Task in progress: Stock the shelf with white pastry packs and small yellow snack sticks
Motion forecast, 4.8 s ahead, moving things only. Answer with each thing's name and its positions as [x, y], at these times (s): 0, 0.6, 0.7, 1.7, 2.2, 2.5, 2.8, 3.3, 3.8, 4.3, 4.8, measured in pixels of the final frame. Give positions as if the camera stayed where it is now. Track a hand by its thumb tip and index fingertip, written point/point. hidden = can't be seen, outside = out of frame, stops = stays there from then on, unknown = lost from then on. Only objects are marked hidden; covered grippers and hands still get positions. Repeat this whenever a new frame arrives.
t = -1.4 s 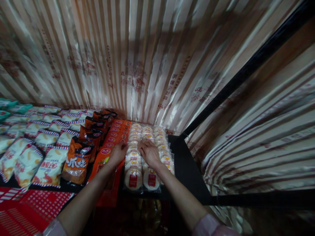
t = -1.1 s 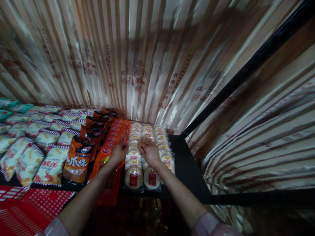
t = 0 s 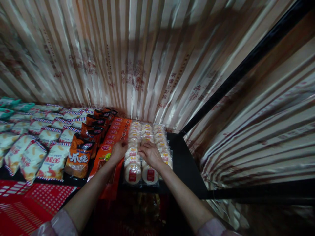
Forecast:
left hand: [127, 145]/[127, 145] [126, 145]/[127, 145] [126, 145]/[126, 145] [127, 150]/[127, 152] [127, 150]/[127, 152] [127, 150]/[127, 152] [126, 150]/[126, 152] [123, 160]/[123, 165] [123, 160]/[124, 164] [124, 159]/[124, 163] [123, 155]/[123, 158]
right hand: [138, 152]/[139, 153] [139, 151]/[140, 152] [139, 150]/[140, 152] [139, 151]/[139, 151] [138, 159]/[140, 159] [140, 162]/[140, 162] [139, 162]/[140, 162] [139, 162]/[139, 161] [138, 161]/[139, 160] [139, 159]/[140, 160] [140, 157]/[139, 158]

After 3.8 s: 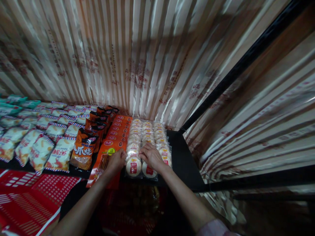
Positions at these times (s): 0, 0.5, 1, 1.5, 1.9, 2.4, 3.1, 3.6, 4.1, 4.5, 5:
left hand: [125, 154]/[125, 158] [126, 153]/[125, 157] [125, 150]/[125, 153] [158, 141]/[162, 146] [147, 129]/[150, 130] [143, 120]/[146, 120] [145, 119]/[146, 120] stops
right hand: [139, 155]/[140, 155] [140, 153]/[140, 155] [141, 152]/[140, 152] [135, 161]/[127, 158] [158, 132]/[153, 125] [154, 121]/[151, 121] [154, 121]/[152, 122] stops

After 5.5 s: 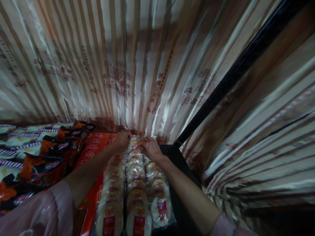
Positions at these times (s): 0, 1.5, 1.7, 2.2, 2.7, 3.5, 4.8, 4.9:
left hand: [129, 137]/[131, 138] [129, 142]/[129, 144] [129, 142]/[129, 145] [128, 142]/[129, 145] [130, 149]/[131, 151] [130, 149]/[130, 151] [128, 157]/[128, 160] [128, 156]/[128, 160]
right hand: [139, 147]/[138, 148] [138, 150]/[137, 152] [137, 153]/[136, 154] [138, 152]/[137, 154] [139, 150]/[138, 152] [137, 163]/[137, 164] [139, 158]/[139, 159] [139, 158]/[139, 158]

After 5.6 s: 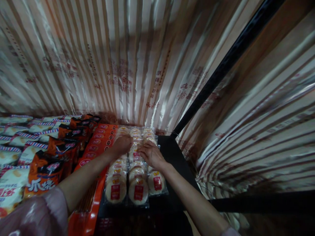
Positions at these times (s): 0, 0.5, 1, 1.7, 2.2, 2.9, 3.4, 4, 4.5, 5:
left hand: [130, 142]/[131, 145] [130, 142]/[131, 145] [131, 144]/[132, 147] [130, 151]/[131, 153] [129, 151]/[130, 154] [130, 149]/[131, 151] [129, 155]/[130, 158] stops
right hand: [138, 152]/[138, 154] [138, 156]/[137, 159] [138, 152]/[137, 154] [139, 152]/[138, 153] [139, 163]/[139, 164] [138, 158]/[138, 160] [138, 156]/[138, 156] [138, 167]/[140, 168] [140, 175]/[141, 172] [142, 171]/[140, 172]

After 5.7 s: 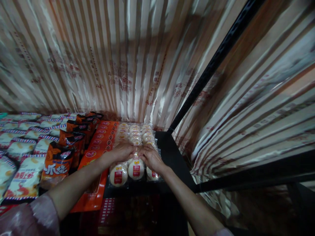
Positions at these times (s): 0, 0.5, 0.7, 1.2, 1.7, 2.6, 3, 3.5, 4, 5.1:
left hand: [134, 155]/[133, 155] [135, 154]/[133, 156] [138, 144]/[139, 146] [144, 124]/[145, 127] [142, 123]/[144, 125] [142, 124]/[144, 124] [142, 126]/[143, 127] [142, 124]/[142, 126] [142, 124]/[142, 126] [143, 127]/[143, 130]
right hand: [140, 156]/[139, 158] [140, 156]/[139, 157] [144, 146]/[142, 147] [155, 124]/[152, 125] [153, 125]/[152, 125] [153, 128]/[152, 129] [153, 127]/[152, 128] [153, 127]/[152, 127] [152, 130]/[153, 133] [152, 129]/[152, 130]

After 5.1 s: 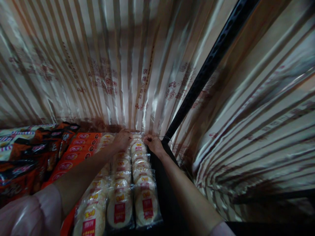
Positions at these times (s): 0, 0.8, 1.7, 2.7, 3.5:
left hand: [131, 138]/[131, 142] [131, 139]/[130, 141] [131, 139]/[129, 142] [132, 143]/[132, 146] [132, 145]/[132, 147]
right hand: [143, 140]/[143, 141] [142, 139]/[142, 141] [146, 142]/[147, 146] [146, 147]/[147, 150] [148, 145]/[149, 150]

